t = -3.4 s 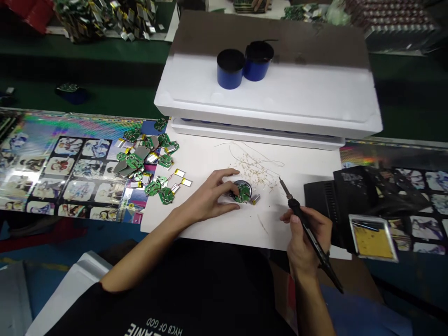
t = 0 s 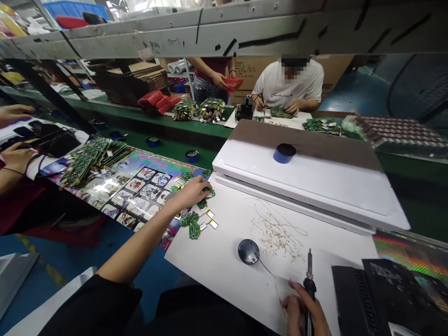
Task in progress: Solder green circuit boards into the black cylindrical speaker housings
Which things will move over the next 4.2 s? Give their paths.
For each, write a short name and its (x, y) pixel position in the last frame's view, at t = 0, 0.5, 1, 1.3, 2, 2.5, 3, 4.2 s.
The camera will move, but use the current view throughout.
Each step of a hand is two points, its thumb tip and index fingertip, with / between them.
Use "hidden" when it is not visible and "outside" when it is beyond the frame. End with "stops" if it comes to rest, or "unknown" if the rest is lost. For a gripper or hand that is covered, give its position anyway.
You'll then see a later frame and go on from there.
black soldering iron: (309, 291) (309, 292) (327, 302) (308, 284) (330, 310) (306, 296) (287, 283) (297, 278)
blue and black speaker housing: (249, 252) (249, 252) (249, 252) (249, 252) (248, 251) (257, 251) (260, 256) (262, 254)
green circuit board with battery: hidden (203, 187) (217, 191) (264, 237) (297, 269) (277, 275) (266, 261) (266, 258)
left hand: (209, 191)/(212, 190) (204, 191)/(207, 184) (220, 192)/(221, 183) (268, 242)/(260, 229) (247, 267)/(263, 243) (260, 255)/(255, 225) (260, 250)/(258, 254) (264, 260)/(264, 261)
right hand: (291, 293)/(291, 284) (291, 293)/(291, 284) (310, 300)/(305, 286) (266, 269)/(288, 263) (286, 284)/(315, 274) (274, 288)/(290, 271) (268, 275)/(268, 258) (271, 262)/(278, 255)

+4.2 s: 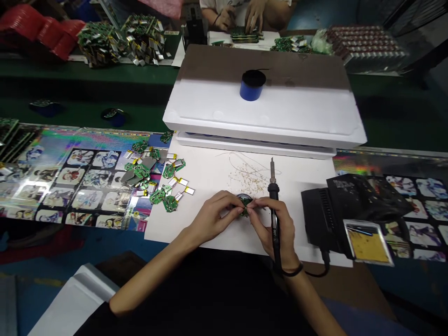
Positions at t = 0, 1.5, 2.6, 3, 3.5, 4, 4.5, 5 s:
black soldering iron: (275, 215) (296, 231) (297, 230) (309, 221) (262, 220) (266, 223) (298, 231) (295, 263)
right hand: (250, 209)/(256, 201) (283, 224)/(282, 222) (281, 221)/(280, 221) (307, 223)/(304, 209) (242, 211)/(246, 204) (247, 219)/(249, 207) (294, 228)/(290, 210) (277, 249)/(278, 245)

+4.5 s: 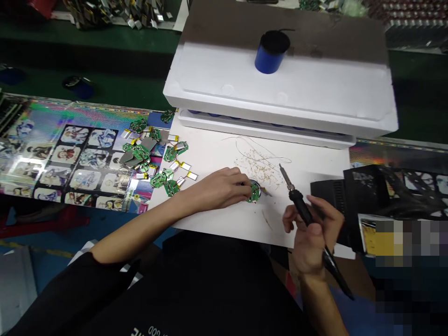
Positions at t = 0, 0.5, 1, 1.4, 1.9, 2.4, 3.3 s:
black soldering iron: (310, 224) (302, 255) (299, 255) (299, 255) (312, 259) (321, 235) (304, 222)
blue and black speaker housing: (253, 190) (253, 191) (253, 191) (253, 191) (253, 191) (253, 190) (153, 122)
green circuit board with battery: (254, 192) (254, 192) (254, 193) (254, 192) (254, 193) (253, 192) (142, 117)
left hand: (249, 198)/(250, 200) (248, 197)/(248, 199) (248, 198)/(248, 199) (248, 198)/(248, 198) (248, 198)/(248, 198) (248, 204)/(248, 199) (153, 135)/(136, 130)
right hand: (306, 220)/(303, 202) (283, 240)/(285, 236) (281, 236)/(282, 233) (283, 235)/(283, 233) (300, 243)/(301, 240) (308, 221)/(317, 216) (295, 207)/(297, 204)

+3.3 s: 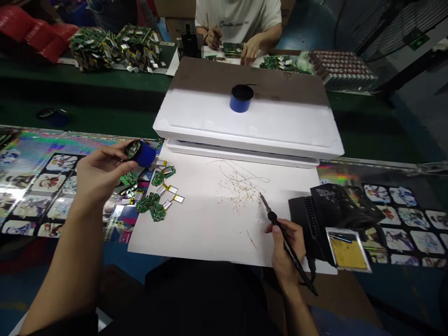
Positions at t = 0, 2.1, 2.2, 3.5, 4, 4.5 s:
black soldering iron: (283, 239) hidden (279, 229) (268, 228) (262, 230) (271, 225)
blue and black speaker housing: (142, 153) (104, 124) stops
blue and black speaker housing: (242, 98) (242, 98) (242, 98) hidden hidden (215, 212)
green circuit board with battery: (132, 149) (112, 123) stops
green circuit board with battery: hidden hidden (150, 143) (232, 221) (235, 229) (246, 221)
left hand: (141, 164)/(126, 160) (161, 157)/(164, 154) (155, 140)/(154, 137) (231, 213)/(241, 214) (240, 217)/(232, 207) (212, 225)/(217, 202)

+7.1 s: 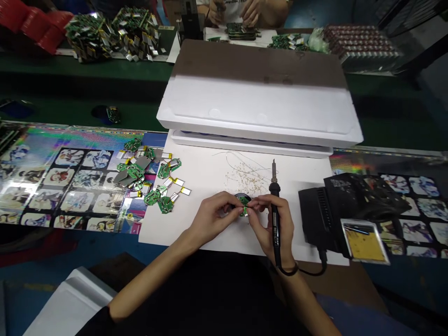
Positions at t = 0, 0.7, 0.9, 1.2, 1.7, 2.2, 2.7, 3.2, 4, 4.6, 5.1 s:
black soldering iron: (275, 217) (276, 218) (273, 219) (288, 224) (295, 229) (302, 230) (298, 228) (298, 228) (263, 222) (281, 225) (295, 260)
right hand: (250, 209)/(259, 197) (249, 206)/(261, 198) (247, 208)/(257, 201) (262, 219)/(267, 208) (295, 224)/(288, 201) (292, 222)/(288, 219) (283, 222)/(280, 218) (280, 218)/(279, 218) (245, 223)/(247, 212) (271, 219)/(266, 203) (281, 248)/(281, 244)

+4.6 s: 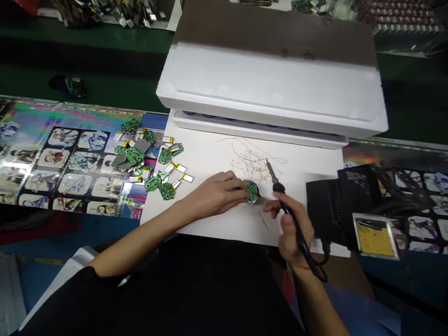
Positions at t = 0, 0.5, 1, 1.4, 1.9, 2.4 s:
black soldering iron: (290, 217) (302, 252) (300, 255) (302, 258) (324, 256) (304, 217)
blue and black speaker housing: (250, 191) (250, 191) (250, 191) (250, 191) (250, 191) (232, 198)
green circuit board with battery: (251, 193) (252, 193) (252, 193) (252, 193) (253, 193) (235, 201)
left hand: (246, 199)/(247, 200) (248, 199)/(248, 201) (248, 200)/(247, 201) (247, 200)/(247, 200) (247, 198)/(246, 199) (230, 211)/(224, 207)
right hand: (279, 210)/(274, 194) (287, 239)/(288, 235) (283, 238)/(283, 237) (289, 241)/(288, 240) (309, 238)/(314, 235) (296, 202)/(297, 198)

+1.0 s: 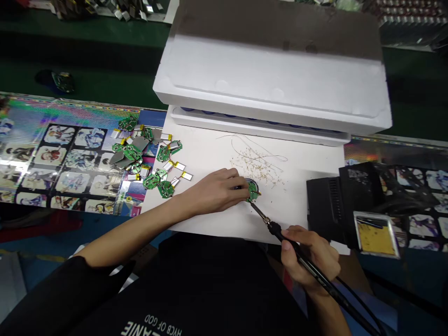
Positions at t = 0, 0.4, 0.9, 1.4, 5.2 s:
black soldering iron: (300, 254) (302, 256) (324, 255) (304, 215) hidden
blue and black speaker housing: (250, 189) (250, 189) (250, 189) (232, 196) hidden
green circuit board with battery: (252, 191) (252, 191) (252, 191) (234, 199) hidden
left hand: (248, 198)/(247, 200) (247, 198)/(247, 198) (246, 196)/(245, 197) (230, 209)/(223, 205) unknown
right hand: (282, 237)/(282, 236) (289, 239)/(288, 238) (309, 237)/(314, 233) (296, 200)/(297, 196) unknown

